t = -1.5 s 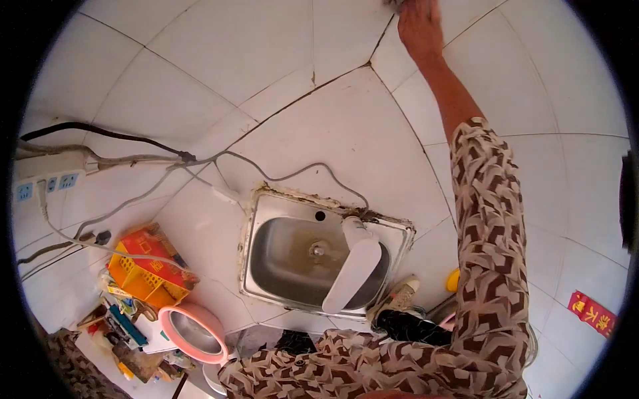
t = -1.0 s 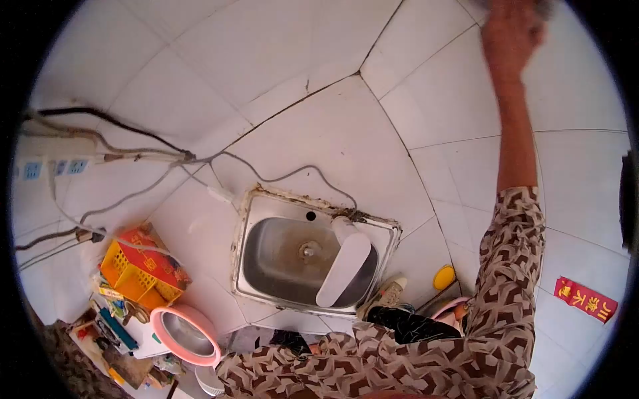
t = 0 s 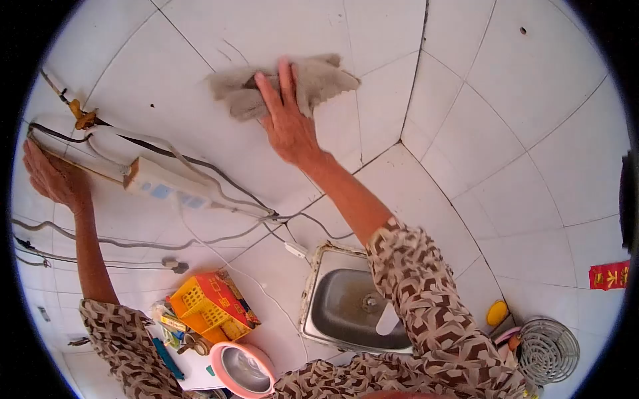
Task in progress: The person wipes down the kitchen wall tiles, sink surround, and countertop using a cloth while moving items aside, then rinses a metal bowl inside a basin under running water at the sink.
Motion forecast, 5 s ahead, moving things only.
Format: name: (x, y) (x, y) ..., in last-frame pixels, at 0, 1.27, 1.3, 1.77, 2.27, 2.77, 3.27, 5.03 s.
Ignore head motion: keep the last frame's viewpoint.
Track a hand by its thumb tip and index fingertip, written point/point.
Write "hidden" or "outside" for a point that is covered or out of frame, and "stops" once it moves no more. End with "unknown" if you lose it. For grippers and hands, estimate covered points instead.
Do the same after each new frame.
grey cleaning cloth: (285, 86) outside outside outside (344, 87) (360, 134) (366, 105) (311, 203)
right hand: (280, 107)/(272, 69) outside outside (263, 17)/outside outside (348, 126)/(346, 124) (335, 116)/(347, 108) (307, 195)/(308, 194)

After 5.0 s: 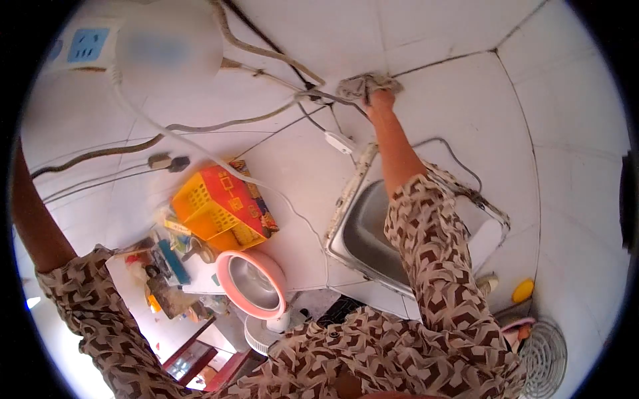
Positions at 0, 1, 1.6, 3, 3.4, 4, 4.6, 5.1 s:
grey cleaning cloth: (368, 87) (435, 127) (416, 110) (287, 81) (314, 70) (407, 77) (406, 53) (420, 42)
right hand: (366, 75)/(366, 75) (458, 130)/(454, 117) (441, 92)/(426, 79) (303, 81)/(296, 78) (307, 19)/(303, 4) (416, 68)/(434, 58) (413, 41)/(443, 35) (416, 33)/(441, 27)

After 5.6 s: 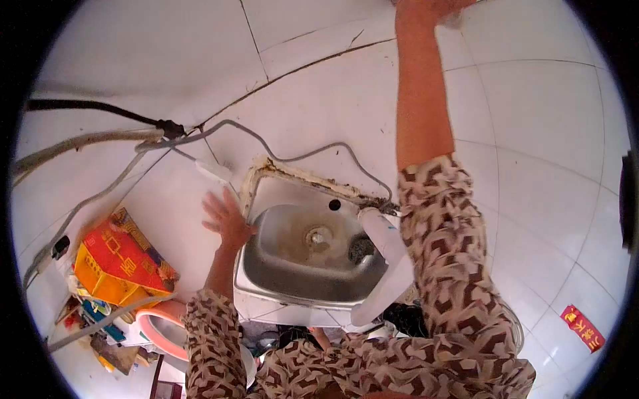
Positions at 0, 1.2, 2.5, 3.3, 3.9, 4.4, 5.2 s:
grey cleaning cloth: (449, 14) (392, 38) (393, 81) (541, 17) (408, 46) (495, 21) hidden
right hand: (343, 15)/(382, 3) (410, 5)/(439, 3) (428, 75)/(425, 67) (546, 34)/(551, 9) (424, 60)/(420, 45) (508, 13)/outside unknown

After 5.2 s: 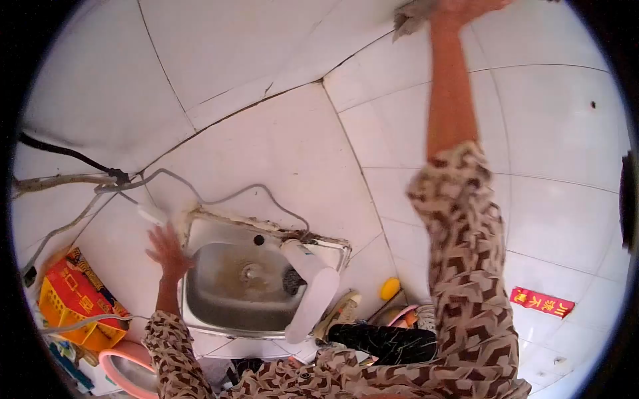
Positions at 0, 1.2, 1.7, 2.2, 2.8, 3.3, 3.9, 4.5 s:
grey cleaning cloth: (413, 16) hidden (363, 99) (375, 114) (484, 154) (366, 200) (354, 209) (333, 146)
left hand: (195, 262)/(166, 225) (195, 261)/(168, 222) (194, 262)/(169, 222) (190, 261)/(169, 222) (188, 260)/(170, 221) (187, 256)/(171, 221) (195, 248)/(171, 221) (186, 242)/(176, 222)
right hand: outside (367, 9)/(386, 3) (382, 72)/(387, 71) (386, 109)/(386, 87) (495, 155)/(498, 134) (378, 198)/(369, 186) (370, 246)/(385, 227) (325, 152)/(343, 141)

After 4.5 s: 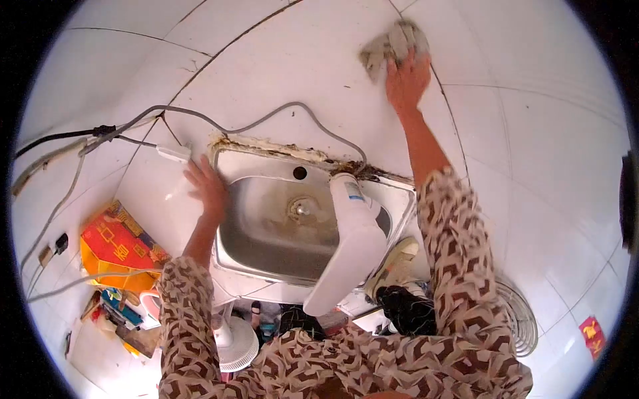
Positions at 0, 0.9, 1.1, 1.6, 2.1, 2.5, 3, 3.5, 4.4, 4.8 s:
grey cleaning cloth: (393, 48) outside (227, 62) (254, 28) (286, 19) (318, 90) (283, 51) (322, 20) (316, 83) (432, 124)
right hand: (387, 59)/(411, 46) (343, 2)/outside (267, 60)/(254, 54) (282, 50)/(273, 41) (317, 41)/(307, 25) (373, 93)/(355, 79) (345, 57)/(323, 43) (367, 29)/(356, 18) (346, 87)/(346, 68) (442, 160)/(446, 146)

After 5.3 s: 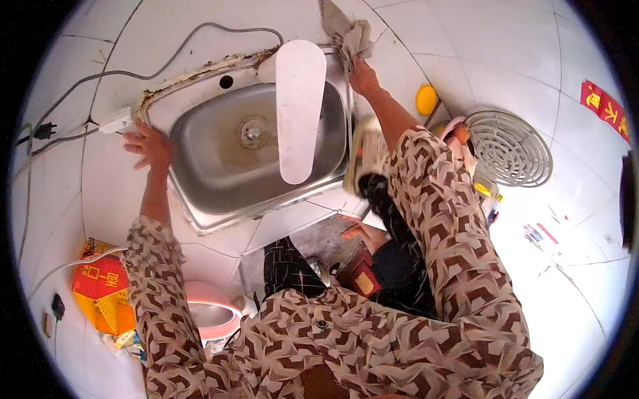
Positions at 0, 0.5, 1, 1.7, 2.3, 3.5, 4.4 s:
grey cleaning cloth: (348, 36) (356, 44) (390, 95) (401, 75) (339, 33) (223, 16) hidden
right hand: (348, 72)/(352, 57) (366, 57)/(366, 43) (382, 128)/(386, 121) (398, 74)/(415, 80) (338, 54)/(346, 35) (250, 22)/(236, 3) outside

